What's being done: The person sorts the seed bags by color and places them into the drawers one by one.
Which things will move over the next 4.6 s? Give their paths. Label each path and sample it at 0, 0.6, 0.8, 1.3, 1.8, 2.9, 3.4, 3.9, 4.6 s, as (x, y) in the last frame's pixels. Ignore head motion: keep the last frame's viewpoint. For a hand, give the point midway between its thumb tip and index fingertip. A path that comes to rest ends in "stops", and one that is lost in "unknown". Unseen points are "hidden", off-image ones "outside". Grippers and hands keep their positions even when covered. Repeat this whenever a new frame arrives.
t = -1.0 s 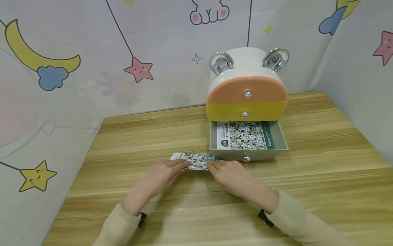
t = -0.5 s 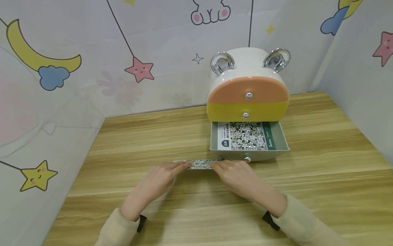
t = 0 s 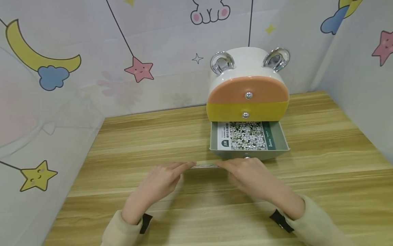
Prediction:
green and white floral seed bag: (206, 165) (217, 164) (221, 163) (233, 154) (241, 144) (247, 137) (247, 134) (246, 133) (245, 138)
left hand: (184, 167) (191, 168) (193, 167) (205, 158) (214, 147) (233, 143) (232, 140) (230, 138) (228, 139)
right hand: (220, 166) (236, 164) (242, 163) (256, 157) (264, 150) (268, 142) (265, 140) (265, 138) (262, 143)

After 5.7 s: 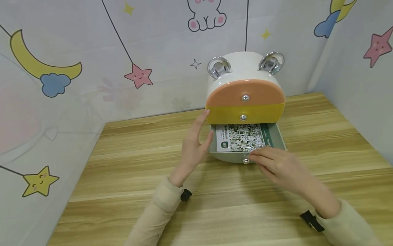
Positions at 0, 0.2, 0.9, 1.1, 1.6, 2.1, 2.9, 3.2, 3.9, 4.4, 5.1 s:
green drawer with silver knob: (246, 148) (246, 148) (247, 148) (247, 148) (247, 147) (247, 147) (246, 146) (246, 144) (246, 140) (245, 138) (245, 136)
left hand: (207, 121) (203, 115) (204, 103) (205, 102) (209, 98) stops
right hand: (247, 159) (243, 162) (241, 163) (241, 163) (243, 162) (243, 163) (240, 162) (239, 160) (236, 155) (237, 154) (235, 150)

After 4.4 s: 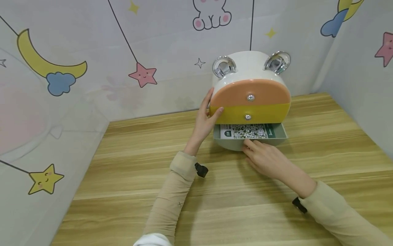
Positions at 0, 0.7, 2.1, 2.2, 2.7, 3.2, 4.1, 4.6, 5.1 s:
green drawer with silver knob: (250, 138) (249, 136) (249, 132) stops
right hand: (241, 153) (239, 149) (240, 141) (239, 141) (239, 140) stops

